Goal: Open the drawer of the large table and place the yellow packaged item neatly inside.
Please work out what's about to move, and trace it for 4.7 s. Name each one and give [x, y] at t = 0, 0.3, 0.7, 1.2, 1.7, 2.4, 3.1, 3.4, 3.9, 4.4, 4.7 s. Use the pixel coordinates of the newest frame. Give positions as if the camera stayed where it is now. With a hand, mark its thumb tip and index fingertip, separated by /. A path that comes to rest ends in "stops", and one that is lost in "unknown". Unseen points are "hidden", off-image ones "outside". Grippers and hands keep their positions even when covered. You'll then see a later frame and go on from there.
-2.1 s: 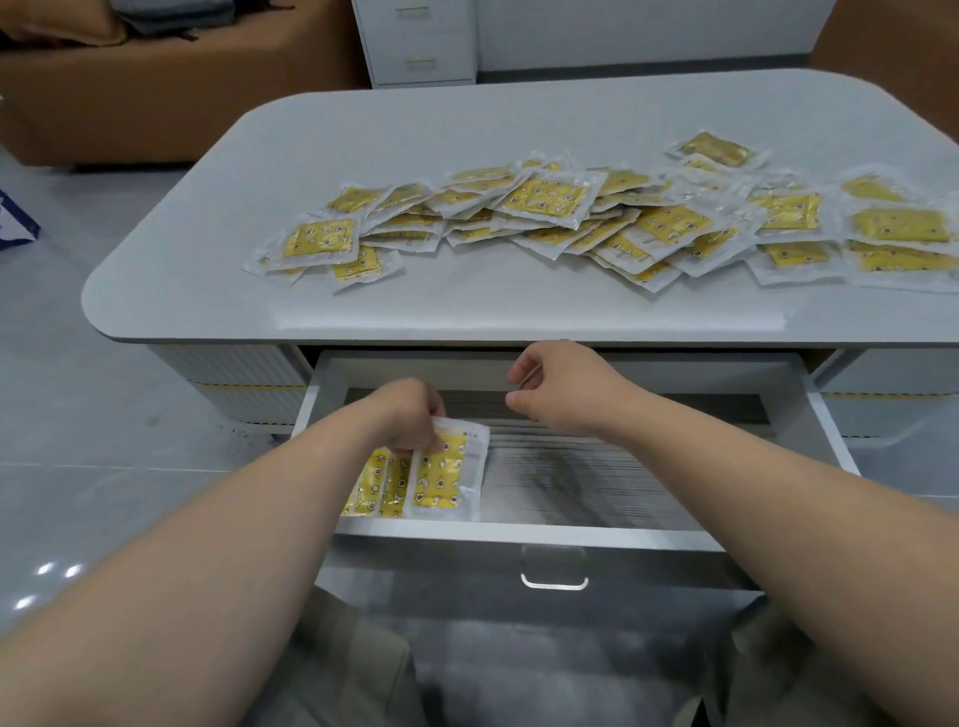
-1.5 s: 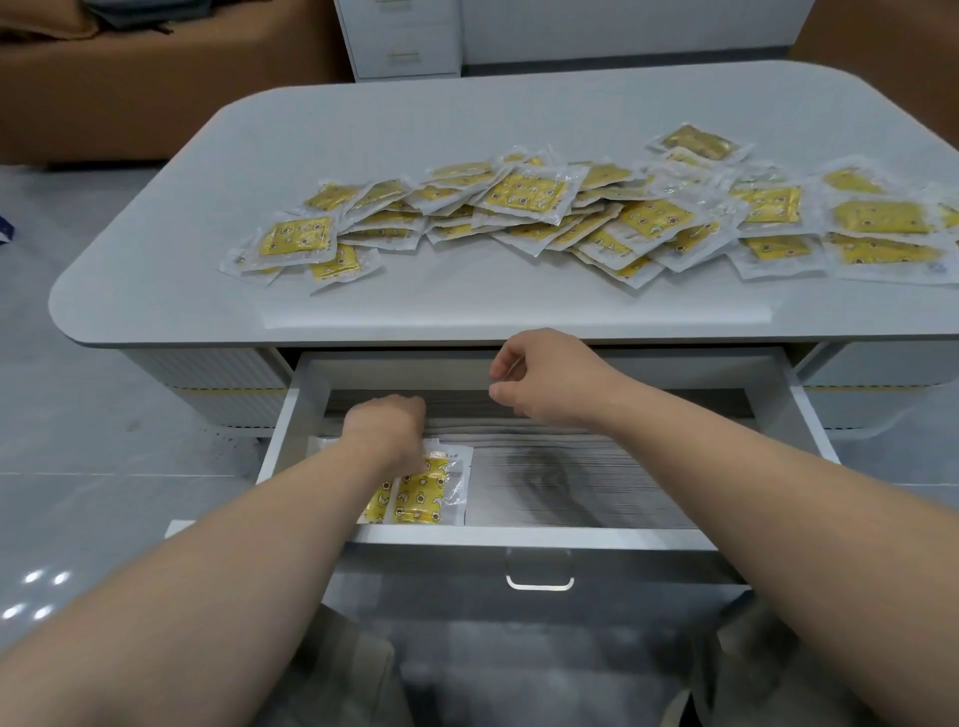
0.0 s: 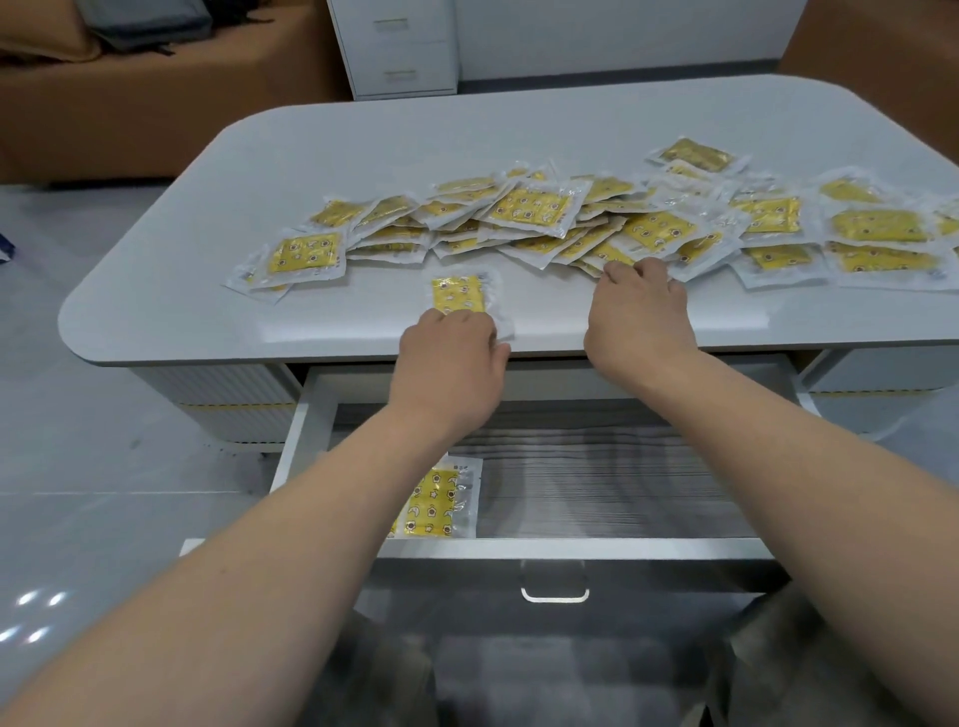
yellow packet: [460, 297] [485, 310] [494, 322] [491, 325] [482, 337] [481, 337] [493, 361] [492, 443] [467, 494] [466, 498] [456, 499]
yellow packet: [611, 256] [614, 256] [616, 259] [587, 292] [564, 309] [573, 316] [571, 295] [533, 304] [521, 398] [534, 478] [501, 491]
left hand: [500, 334]/[484, 342] [501, 339]/[485, 306] [486, 326]/[474, 316] [476, 338]/[470, 318] [476, 327]/[464, 328] [492, 345]/[455, 267] [491, 347]/[480, 338] [478, 423]/[483, 416] [464, 473]/[467, 444] [462, 490]/[457, 438] [430, 473]/[436, 442]
right hand: [616, 321]/[613, 301] [620, 332]/[624, 296] [630, 326]/[628, 310] [566, 341]/[571, 355] [536, 337]/[562, 336] [563, 329]/[603, 304] [577, 326]/[595, 273] [545, 307]/[547, 297] [516, 388]/[514, 355] [528, 452]/[522, 445] [498, 470]/[497, 450]

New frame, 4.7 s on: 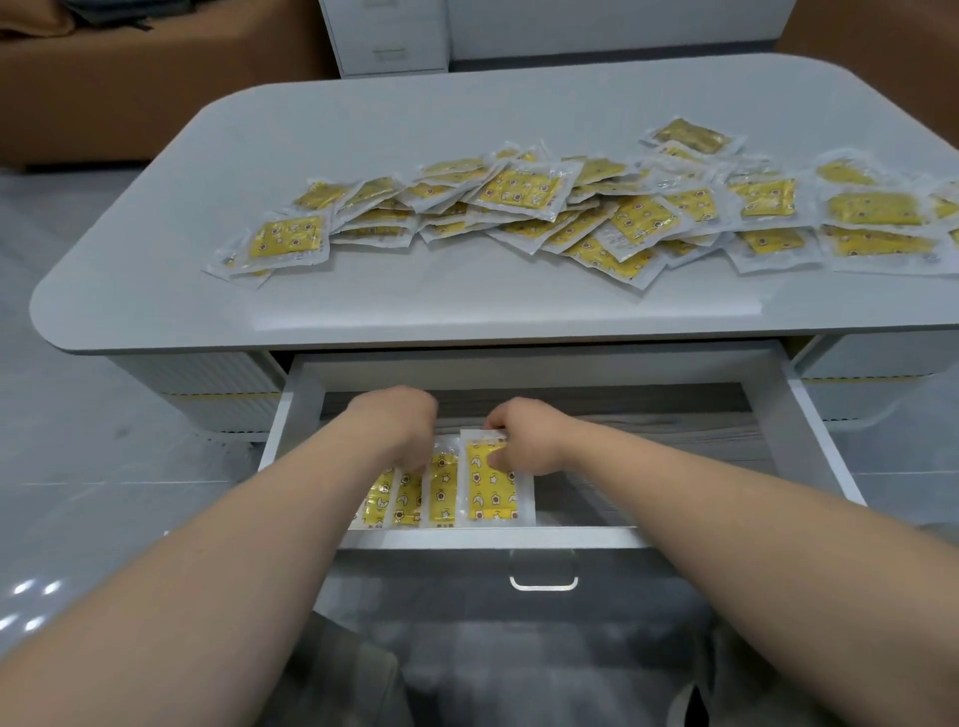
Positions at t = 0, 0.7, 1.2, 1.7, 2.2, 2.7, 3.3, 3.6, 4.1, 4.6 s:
yellow packet: [641, 219] [641, 219] [641, 219] [650, 215] [654, 222] [652, 276] [644, 299] [624, 310] [613, 320] [567, 410]
yellow packet: [532, 229] [532, 229] [532, 229] [532, 229] [532, 229] [532, 229] [537, 234] [540, 273] [518, 292] [484, 326]
left hand: [417, 461]/[424, 430] [469, 347]/[459, 345] [524, 313]/[516, 290] [564, 308]/[537, 276] [561, 304]/[534, 259] [570, 294]/[535, 251] [570, 284]/[537, 245] [548, 326]/[529, 333] [524, 318]/[494, 302] [483, 312]/[452, 315]
right hand: [487, 458]/[487, 438] [488, 397]/[496, 389] [612, 280]/[620, 275] [620, 268]/[639, 228] [649, 231]/[663, 219] [693, 249]/[700, 246] [688, 274]/[697, 258] [677, 286]/[681, 251] [660, 285]/[662, 277] [568, 393]/[568, 362]

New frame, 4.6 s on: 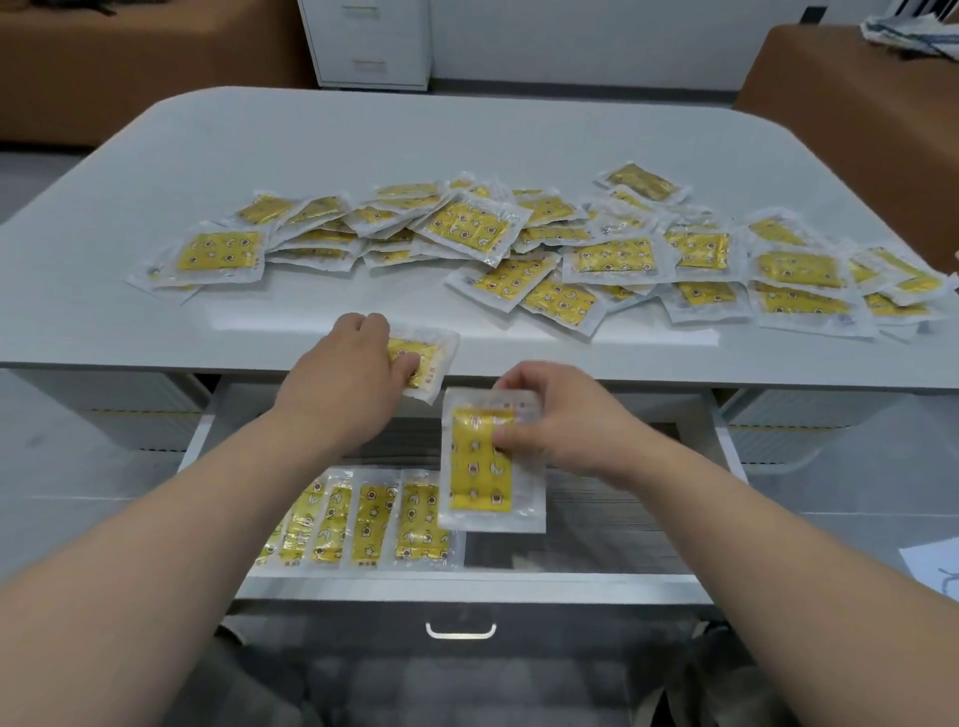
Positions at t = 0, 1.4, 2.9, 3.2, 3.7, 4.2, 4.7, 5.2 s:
yellow packet: [485, 459] [447, 526] stops
yellow packet: [415, 361] [449, 442] [493, 531] stops
yellow packet: [509, 276] [509, 276] [509, 276] [511, 279] [463, 304] [435, 329] [432, 351] [429, 364]
yellow packet: [562, 301] [562, 301] [562, 301] [560, 302] [528, 329] [524, 334] [519, 350] [529, 363]
left hand: [412, 349]/[382, 349] [438, 426]/[440, 415] [521, 353]/[498, 304] [532, 356]/[506, 307] [487, 370]/[448, 367] [441, 354]/[403, 348] [439, 348]/[402, 344] [457, 372]/[403, 333]
right hand: [490, 439]/[493, 406] [461, 454]/[464, 425] [580, 352]/[593, 360] [574, 362]/[579, 348] [531, 383]/[538, 400] [525, 365]/[529, 346] [522, 355]/[530, 349] [515, 374]/[562, 286]

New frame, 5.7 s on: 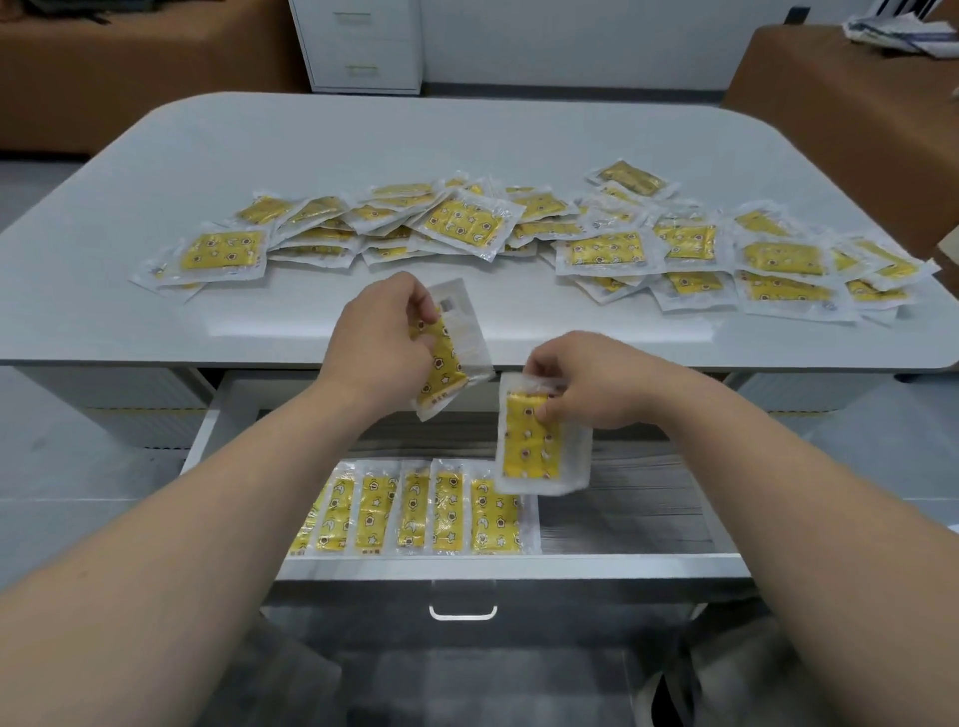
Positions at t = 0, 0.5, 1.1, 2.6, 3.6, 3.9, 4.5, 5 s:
yellow packet: [442, 354] [456, 377] [473, 404] [572, 514] stops
yellow packet: [535, 435] [537, 513] stops
yellow packet: hidden hidden hidden hidden [431, 308] [445, 329] [448, 328] [432, 331]
yellow packet: [608, 283] [608, 283] [608, 283] hidden [534, 306] [519, 315] [530, 324] [546, 335]
left hand: [425, 332]/[432, 319] [448, 352]/[459, 340] [471, 385]/[479, 369] [509, 312]/[497, 288] [467, 380]/[449, 360] [450, 343]/[429, 347] [460, 346]/[423, 283] [446, 334]/[426, 310]
right hand: [534, 410]/[527, 388] [545, 487]/[535, 467] [527, 462]/[505, 413] [594, 321]/[600, 332] [548, 347]/[543, 366] [521, 322]/[521, 309] [517, 342]/[556, 279] [533, 343]/[554, 329]

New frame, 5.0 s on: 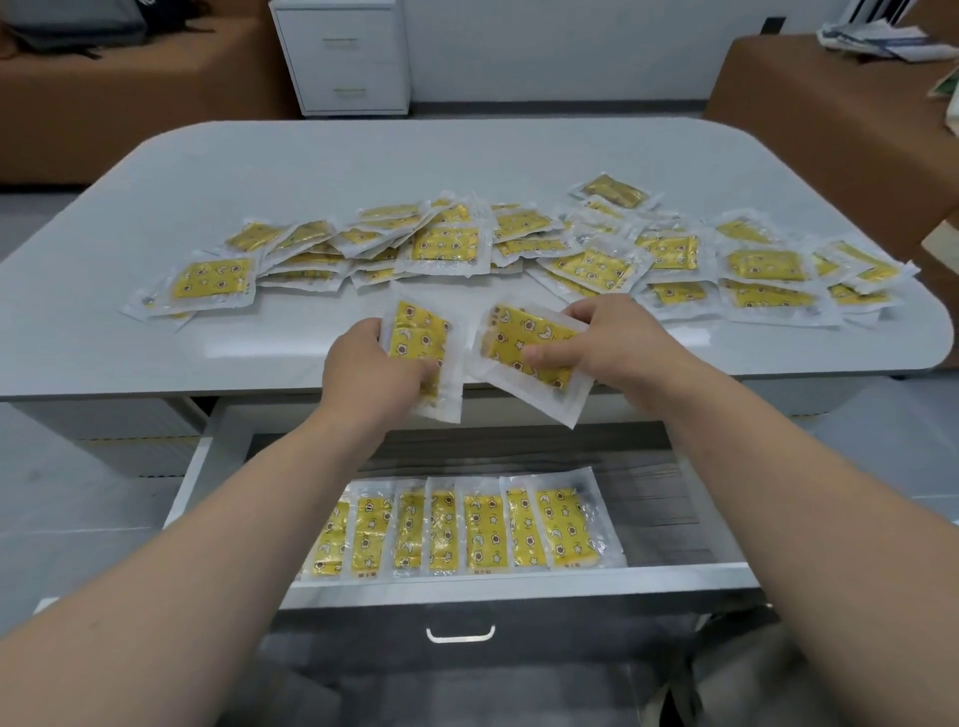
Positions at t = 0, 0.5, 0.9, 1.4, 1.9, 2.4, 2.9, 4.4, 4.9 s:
yellow packet: [420, 352] [442, 376] [485, 422] [492, 436] [526, 467] [630, 520] stops
yellow packet: [530, 352] [578, 469] [609, 520] [598, 527] [591, 526] stops
yellow packet: [569, 285] [569, 285] [569, 285] [569, 285] [569, 285] [569, 285] [569, 285] [525, 320] [525, 332]
left hand: [433, 354]/[413, 331] [450, 356]/[444, 352] [495, 397]/[489, 388] [493, 405]/[495, 401] [518, 446]/[516, 441] [511, 456]/[511, 447] [512, 449]/[512, 442] [462, 304]/[417, 276] [444, 331]/[429, 347]
right hand: [519, 361]/[539, 346] [576, 465]/[563, 427] [602, 516]/[594, 492] [591, 525]/[588, 448] [535, 445]/[536, 424] [634, 499]/[635, 482] [650, 494]/[648, 457] [537, 381]/[528, 371] [520, 383]/[522, 388]

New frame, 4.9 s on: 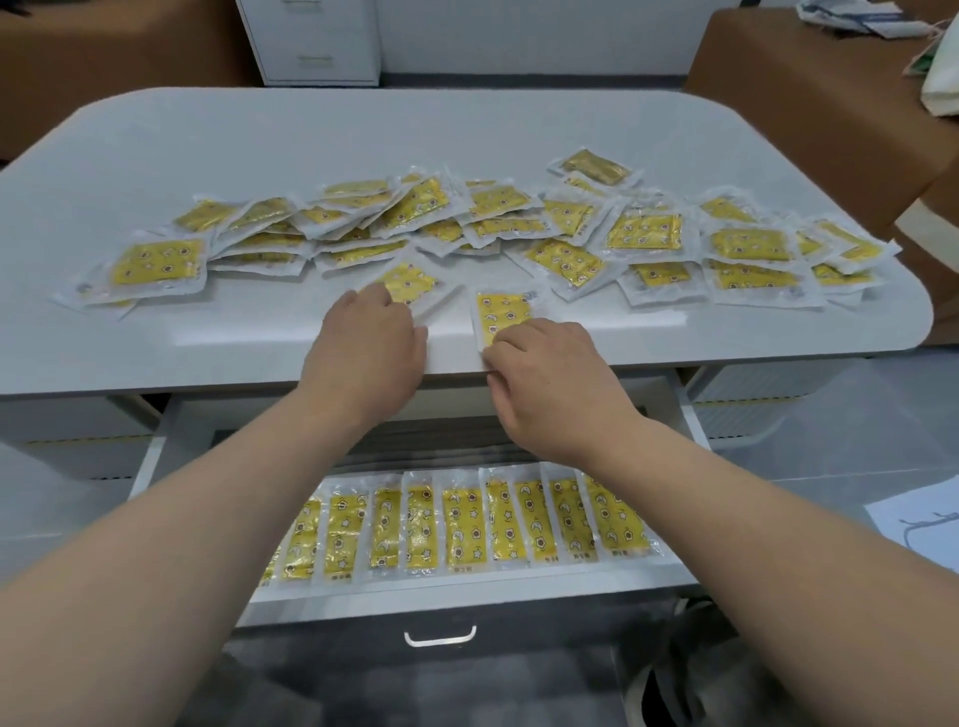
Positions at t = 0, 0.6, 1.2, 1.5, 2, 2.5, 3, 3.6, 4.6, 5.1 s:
yellow packet: [503, 318] [488, 334] [505, 342] [513, 339] [528, 354] [564, 340] [588, 389] [643, 491] [658, 516] [658, 516]
yellow packet: [405, 285] [397, 325] [420, 349] [430, 369] [424, 361] [431, 363] [470, 373] [470, 448] [495, 470] [525, 493]
left hand: [416, 318]/[400, 335] [388, 345]/[406, 329] [428, 354]/[414, 318] [418, 339]/[421, 329] [420, 350]/[394, 295] [440, 350]/[387, 295] [479, 386]/[445, 376] [476, 441]/[457, 432] [487, 462]/[495, 425] [515, 462]/[510, 423]
right hand: [499, 373]/[501, 378] [508, 351]/[473, 310] [502, 368]/[522, 284] [508, 374]/[538, 250] [527, 364]/[534, 292] [552, 354]/[555, 294] [590, 395]/[549, 331] [627, 466]/[620, 462] [559, 486]/[539, 422] [529, 484]/[535, 470]

